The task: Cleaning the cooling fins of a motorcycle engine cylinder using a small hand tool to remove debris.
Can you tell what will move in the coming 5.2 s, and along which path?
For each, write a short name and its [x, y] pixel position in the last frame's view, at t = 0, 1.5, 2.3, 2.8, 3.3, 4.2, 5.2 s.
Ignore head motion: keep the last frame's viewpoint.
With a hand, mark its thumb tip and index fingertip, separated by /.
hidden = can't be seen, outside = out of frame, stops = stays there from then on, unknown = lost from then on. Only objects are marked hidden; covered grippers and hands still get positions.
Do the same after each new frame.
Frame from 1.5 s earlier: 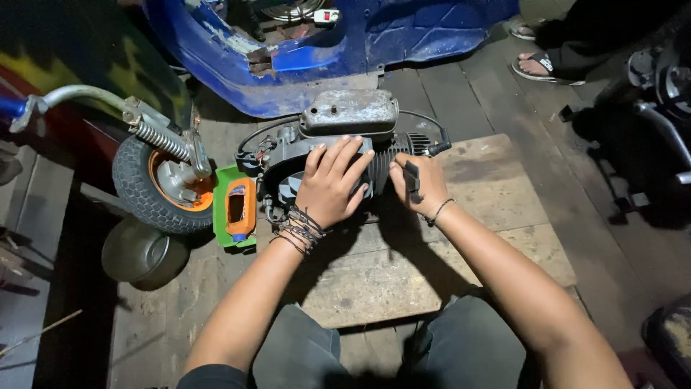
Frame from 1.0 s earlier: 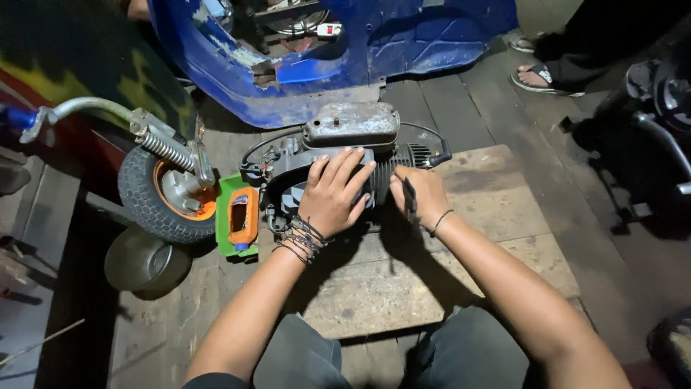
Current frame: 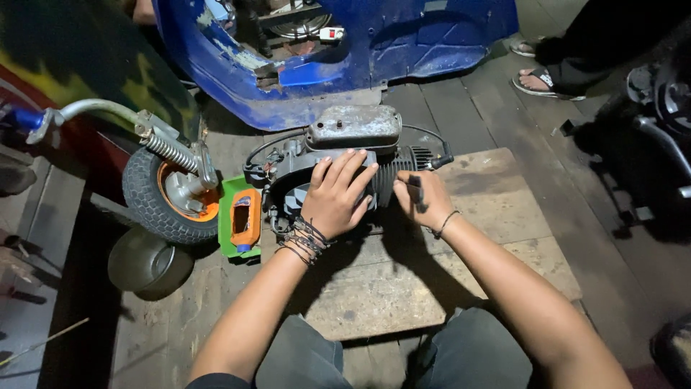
small dark cleaning brush: [415, 191] [415, 191] [413, 198] [413, 198] [409, 200] [410, 174] [426, 180]
right hand: [396, 185]/[407, 194] [395, 186]/[406, 196] [395, 181]/[405, 188] [395, 181]/[405, 189] [394, 183]/[405, 188] [396, 168]/[400, 180] [402, 175]/[403, 183]

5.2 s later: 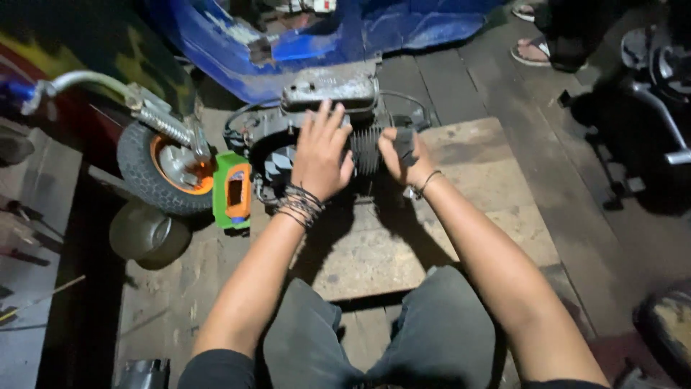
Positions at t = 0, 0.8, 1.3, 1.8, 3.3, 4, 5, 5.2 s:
small dark cleaning brush: [404, 146] [388, 147] [399, 163] [385, 171] [386, 210] [394, 210] [396, 198] [402, 200]
right hand: [380, 140]/[383, 150] [373, 143]/[381, 154] [380, 138]/[380, 146] [373, 149]/[383, 157] [370, 186]/[380, 189] [367, 197]/[373, 197] [376, 183]/[384, 188] [378, 183]/[387, 187]

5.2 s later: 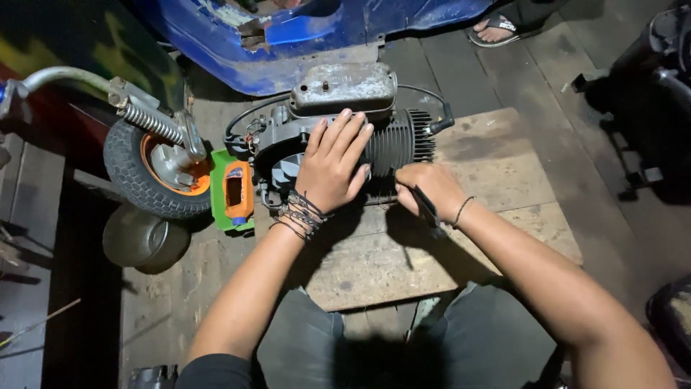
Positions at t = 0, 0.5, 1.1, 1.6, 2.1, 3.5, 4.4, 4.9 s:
small dark cleaning brush: [425, 207] [425, 208] [411, 207] [410, 199] [420, 203] [424, 182] [413, 171] [417, 171]
right hand: [399, 188]/[408, 192] [403, 186]/[411, 190] [398, 189]/[402, 193] [395, 182]/[404, 187] [396, 182]/[407, 187] [404, 172]/[397, 173] [393, 170]/[394, 172] [393, 170]/[392, 171]

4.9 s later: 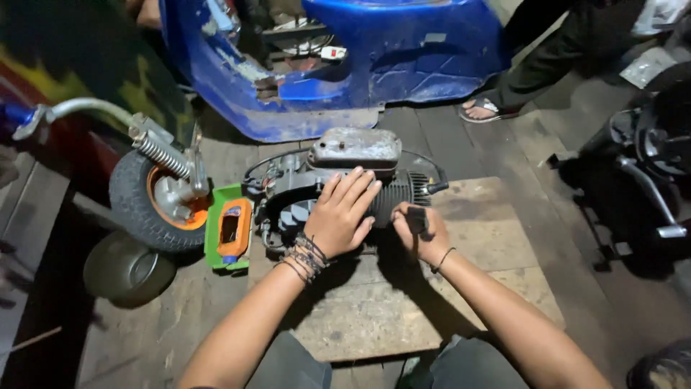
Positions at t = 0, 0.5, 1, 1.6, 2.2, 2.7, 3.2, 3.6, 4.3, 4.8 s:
small dark cleaning brush: [417, 220] [409, 226] [407, 239] [413, 240] [415, 234] [416, 231] [417, 225] [436, 220] [447, 210] [443, 222]
right hand: [395, 218]/[394, 219] [394, 219]/[394, 222] [394, 232]/[392, 234] [399, 224]/[395, 224] [397, 223]/[397, 227] [402, 222]/[399, 224] [403, 219]/[402, 223] [416, 209]/[411, 212] [420, 207]/[416, 214] [416, 203]/[410, 208]

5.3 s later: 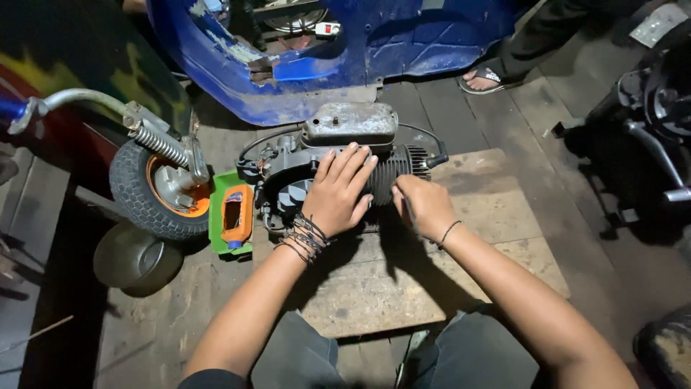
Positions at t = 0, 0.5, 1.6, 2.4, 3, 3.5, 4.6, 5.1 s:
small dark cleaning brush: [410, 213] [417, 212] [408, 212] [430, 206] [455, 190] [389, 226] [425, 207] [419, 206]
left hand: [371, 194]/[376, 156] [372, 194]/[378, 155] [370, 194]/[377, 156] [371, 195]/[377, 157] [368, 195]/[375, 158] [374, 178]/[385, 146] [364, 184]/[374, 155] [367, 187]/[377, 158]
right hand: [396, 190]/[400, 192] [400, 193]/[403, 196] [398, 189]/[400, 193] [407, 186]/[407, 194] [416, 185]/[413, 192] [381, 203]/[389, 209] [400, 193]/[406, 204] [397, 194]/[406, 204]

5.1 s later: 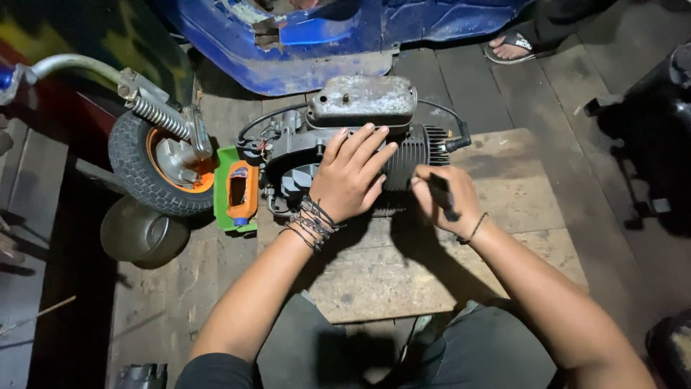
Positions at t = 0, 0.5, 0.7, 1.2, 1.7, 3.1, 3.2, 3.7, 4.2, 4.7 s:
small dark cleaning brush: [441, 193] [449, 188] [455, 189] [429, 213] [437, 195] [449, 198] [441, 199] [445, 187] [439, 199] [431, 214]
right hand: [416, 180]/[425, 190] [424, 173]/[430, 183] [426, 173]/[430, 184] [415, 185]/[423, 192] [417, 181]/[428, 187] [425, 175]/[428, 179] [420, 179]/[424, 183] [418, 176]/[427, 184] [418, 178]/[426, 184] [417, 194]/[425, 197]

